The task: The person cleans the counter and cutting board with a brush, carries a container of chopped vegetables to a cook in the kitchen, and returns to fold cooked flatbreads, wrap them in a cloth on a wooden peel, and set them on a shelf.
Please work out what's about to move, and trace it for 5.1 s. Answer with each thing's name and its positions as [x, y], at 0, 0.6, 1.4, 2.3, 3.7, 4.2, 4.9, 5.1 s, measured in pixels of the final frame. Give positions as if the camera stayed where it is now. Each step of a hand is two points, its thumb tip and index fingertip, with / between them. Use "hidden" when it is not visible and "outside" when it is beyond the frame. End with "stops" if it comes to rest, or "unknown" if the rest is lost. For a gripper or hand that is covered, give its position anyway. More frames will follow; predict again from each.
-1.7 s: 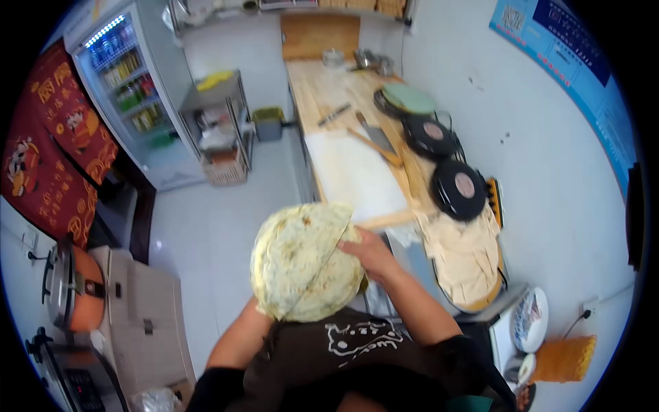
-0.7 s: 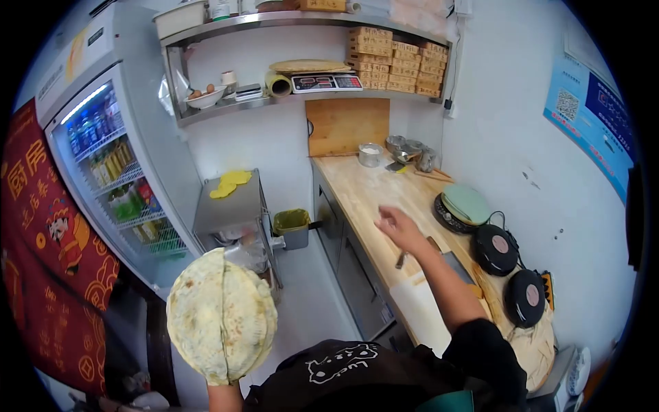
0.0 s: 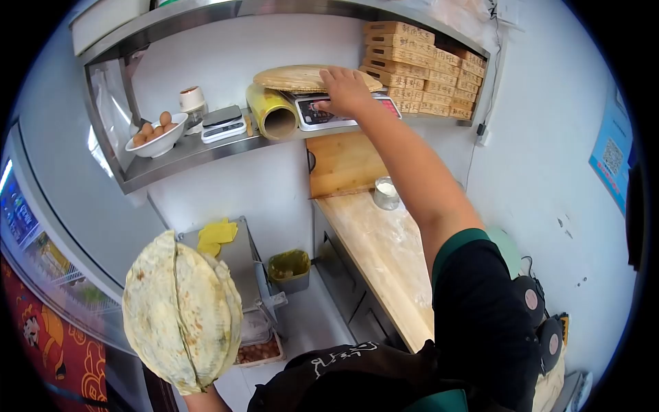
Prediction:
stack of folded flatbreads: [182, 312] [200, 220] [188, 180] [258, 66] [305, 73] stops
round bamboo tray: [312, 76] [331, 34] [411, 273] [405, 247] stops
white cloth: hidden [318, 74] [318, 74] [367, 40] [368, 74] [317, 76] [321, 83] [314, 77]
left hand: [157, 297]/[170, 277] [182, 190]/[200, 176] [153, 134]/[171, 120] [246, 39]/[261, 37] [311, 19]/[311, 22] [279, 38]/[273, 36] [282, 73]/[277, 73] [271, 70]/[267, 67]
right hand: [319, 101]/[325, 75] [385, 60]/[380, 47] [405, 291]/[411, 281] [416, 5]/[409, 3] [374, 6]/[378, 14] [336, 38]/[340, 38] [340, 68]/[342, 67] [342, 68]/[346, 68]

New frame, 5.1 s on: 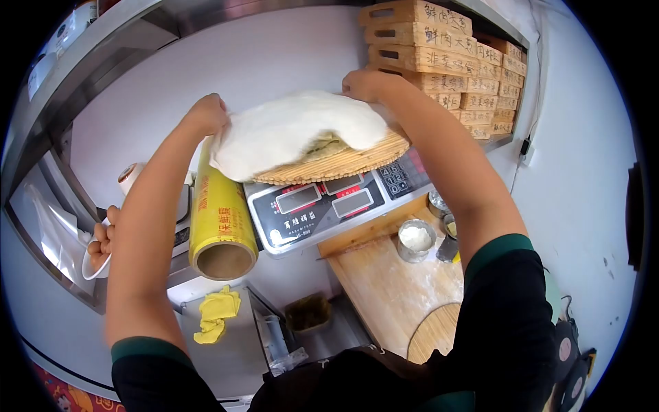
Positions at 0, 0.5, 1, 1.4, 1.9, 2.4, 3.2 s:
round bamboo tray: [437, 333] [437, 333] [437, 333] [437, 333] [437, 333] [460, 362] [274, 245]
white cloth: [297, 128] [349, 156] [265, 195] [350, 237] [350, 237] hidden hidden
left hand: [230, 121]/[226, 115] [343, 137]/[345, 118] [382, 133]/[366, 108] [250, 144]/[236, 117] [399, 378]/[398, 365] [407, 378]/[403, 372] outside/[140, 386]
right hand: [344, 95]/[350, 93] [484, 184]/[480, 177] [475, 393]/[478, 387] [477, 397]/[482, 397] [483, 391]/[487, 392] [490, 372]/[488, 371] [535, 357]/[524, 328]

